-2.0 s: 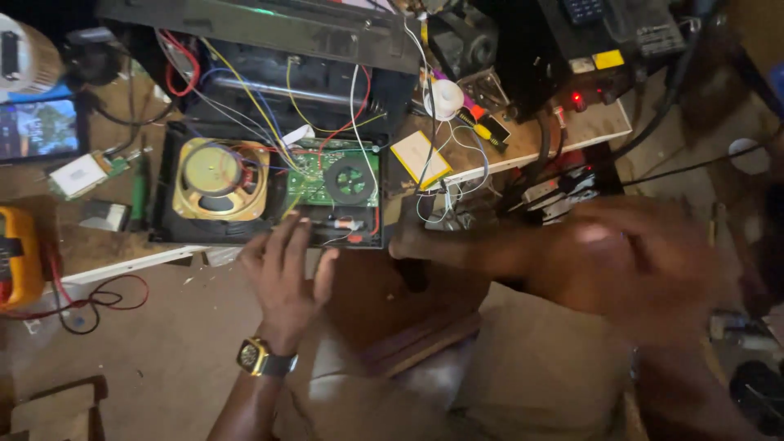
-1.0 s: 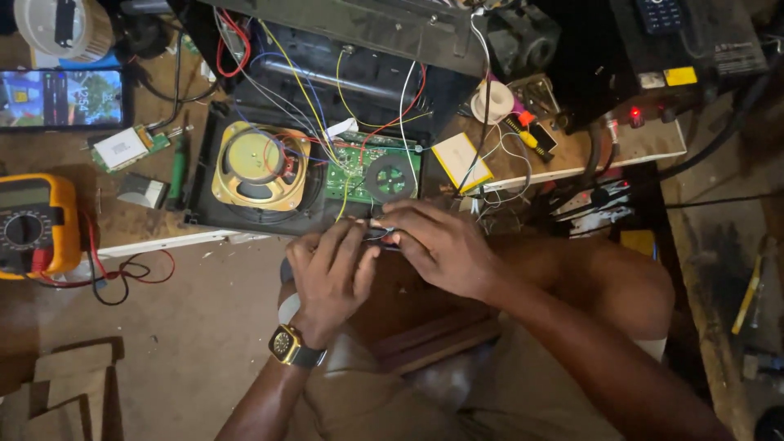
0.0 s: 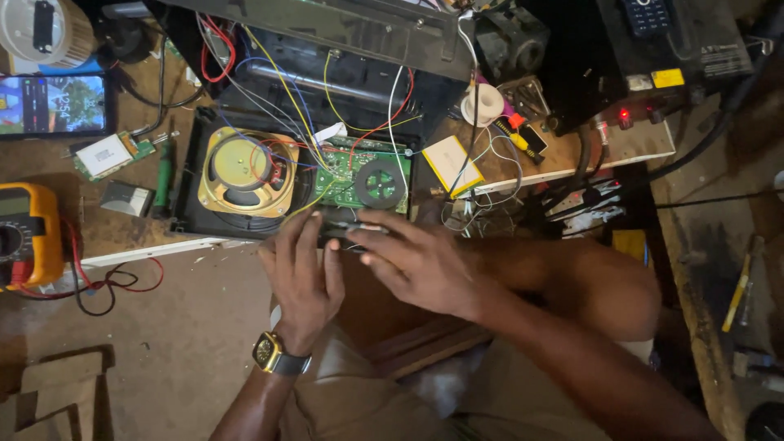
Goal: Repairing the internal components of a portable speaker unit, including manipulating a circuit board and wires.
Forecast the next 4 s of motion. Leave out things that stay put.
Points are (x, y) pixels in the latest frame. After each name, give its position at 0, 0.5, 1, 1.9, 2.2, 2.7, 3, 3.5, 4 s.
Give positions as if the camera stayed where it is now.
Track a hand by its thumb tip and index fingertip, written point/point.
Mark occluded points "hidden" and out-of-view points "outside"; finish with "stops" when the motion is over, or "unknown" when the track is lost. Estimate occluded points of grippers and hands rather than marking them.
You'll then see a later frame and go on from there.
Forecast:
left hand: (334, 243)/(322, 214) (343, 251)/(349, 226) (332, 251)/(349, 219) (328, 244)/(338, 223) (333, 245)/(341, 225) stops
right hand: (365, 254)/(349, 237) (353, 265)/(344, 244) (360, 269)/(350, 250) (386, 251)/(379, 244) (385, 249)/(380, 243) (383, 251)/(373, 245) (378, 250)/(370, 244) (368, 252)/(360, 244) (367, 249)/(361, 238)

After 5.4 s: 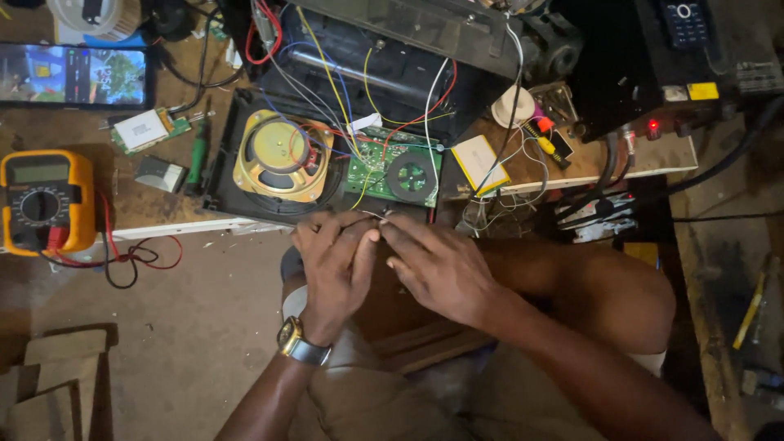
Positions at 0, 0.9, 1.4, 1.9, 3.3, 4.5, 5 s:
thin white wire lead: (375, 216) (395, 226) (388, 228) stops
right hand: (391, 257)/(380, 229) (394, 233)/(391, 206) (400, 228)/(382, 214) (408, 228)/(388, 223) (510, 159)/(507, 149) (505, 156)/(501, 144) (505, 157)/(502, 143)

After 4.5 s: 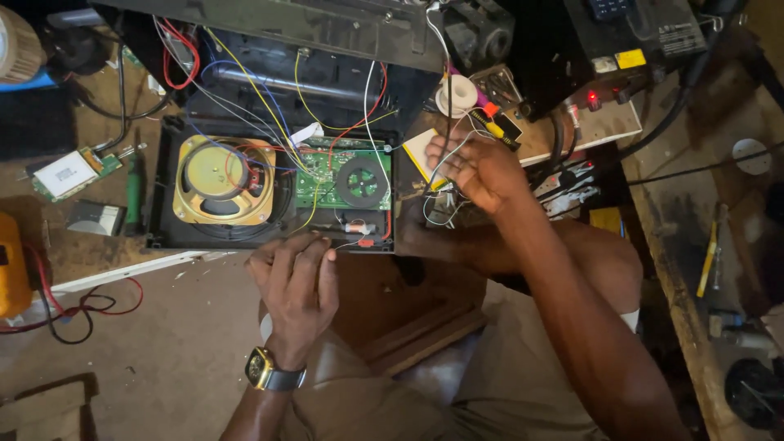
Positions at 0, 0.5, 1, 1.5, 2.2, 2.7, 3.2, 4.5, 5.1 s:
right hand: (458, 146)/(452, 135) (458, 148)/(453, 134) (458, 145)/(452, 133) (453, 149)/(453, 149) (441, 168)/(461, 165) (435, 174)/(462, 165) (440, 172)/(457, 163) (458, 156)/(448, 138) (455, 146)/(450, 137)

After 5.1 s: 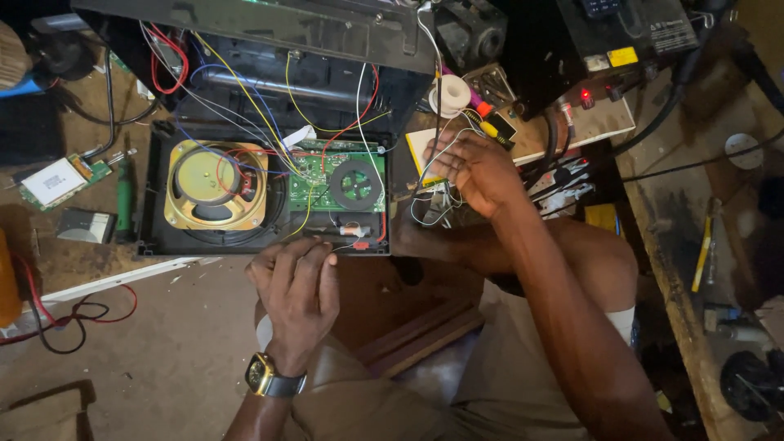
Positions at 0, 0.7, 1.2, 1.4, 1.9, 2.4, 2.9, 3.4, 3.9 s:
left hand: (332, 253)/(334, 245) (332, 256)/(334, 246) (332, 256)/(334, 245) (330, 255)/(333, 245) (326, 254)/(326, 246) (319, 251)/(316, 233) (313, 251)/(308, 228) (311, 257)/(333, 235) (324, 254)/(338, 237)
right hand: (449, 146)/(443, 137) (448, 145)/(440, 136) (449, 143)/(441, 135) (448, 145)/(441, 138) (474, 149)/(458, 144) (365, 236)/(352, 227) (343, 268)/(328, 244) (344, 270)/(333, 265) (352, 267)/(343, 265)

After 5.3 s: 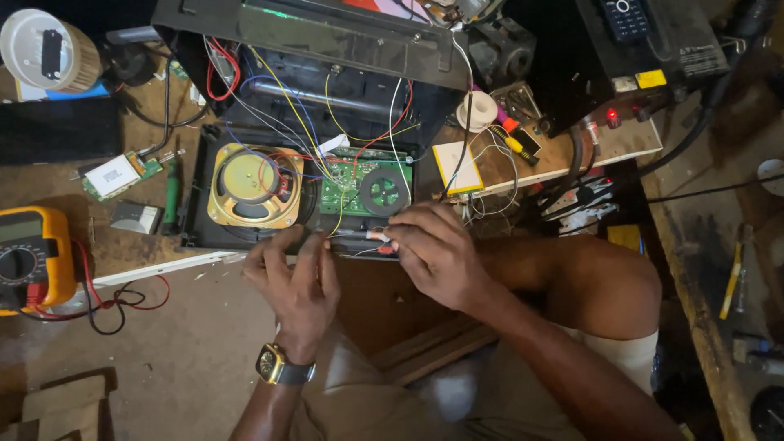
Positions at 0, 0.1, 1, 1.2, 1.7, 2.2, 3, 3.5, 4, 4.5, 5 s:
left hand: (321, 240)/(324, 236) (324, 241)/(325, 236) (357, 256)/(354, 253) (369, 262)/(362, 257) (363, 262)/(361, 258) (371, 268)/(363, 262) (369, 256)/(358, 248) (359, 252)/(358, 247) (360, 255)/(361, 254) (356, 260)/(359, 251) (342, 254)/(338, 236)
right hand: (395, 241)/(383, 233) (389, 245)/(380, 237) (382, 248)/(377, 248) (381, 248)/(374, 247) (386, 242)/(377, 244) (392, 236)/(381, 236) (389, 238)/(380, 232) (387, 239)/(377, 232) (381, 248)/(373, 246) (386, 245)/(376, 242) (416, 217)/(400, 211)

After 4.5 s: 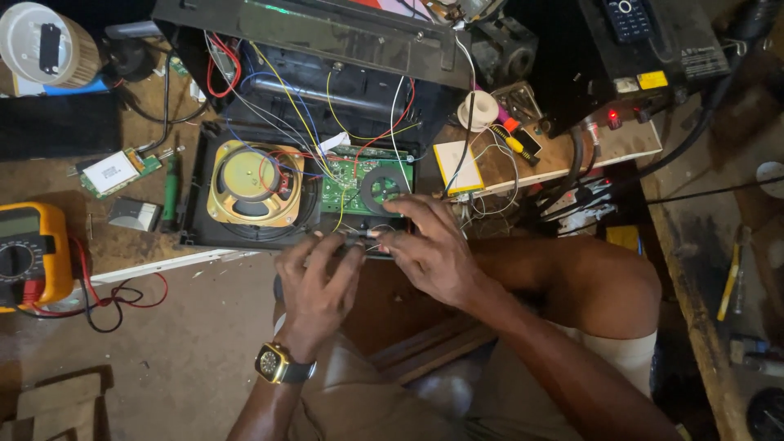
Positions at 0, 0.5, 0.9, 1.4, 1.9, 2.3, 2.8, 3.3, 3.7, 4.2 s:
left hand: (357, 258)/(360, 249) (343, 252)/(340, 235) (337, 259)/(333, 251) (346, 268)/(339, 250) (352, 274)/(349, 258) (352, 287)/(336, 259) (366, 266)/(351, 276) (366, 282)/(345, 259) (363, 267)/(357, 269) (363, 276)/(353, 260)
right hand: (387, 243)/(377, 240) (418, 216)/(402, 209) (413, 220)/(401, 210) (421, 211)/(420, 208) (421, 217)/(415, 221) (413, 218)/(411, 229) (424, 222)/(419, 227) (401, 230)/(400, 231) (412, 227)/(405, 230) (394, 236)/(394, 236)

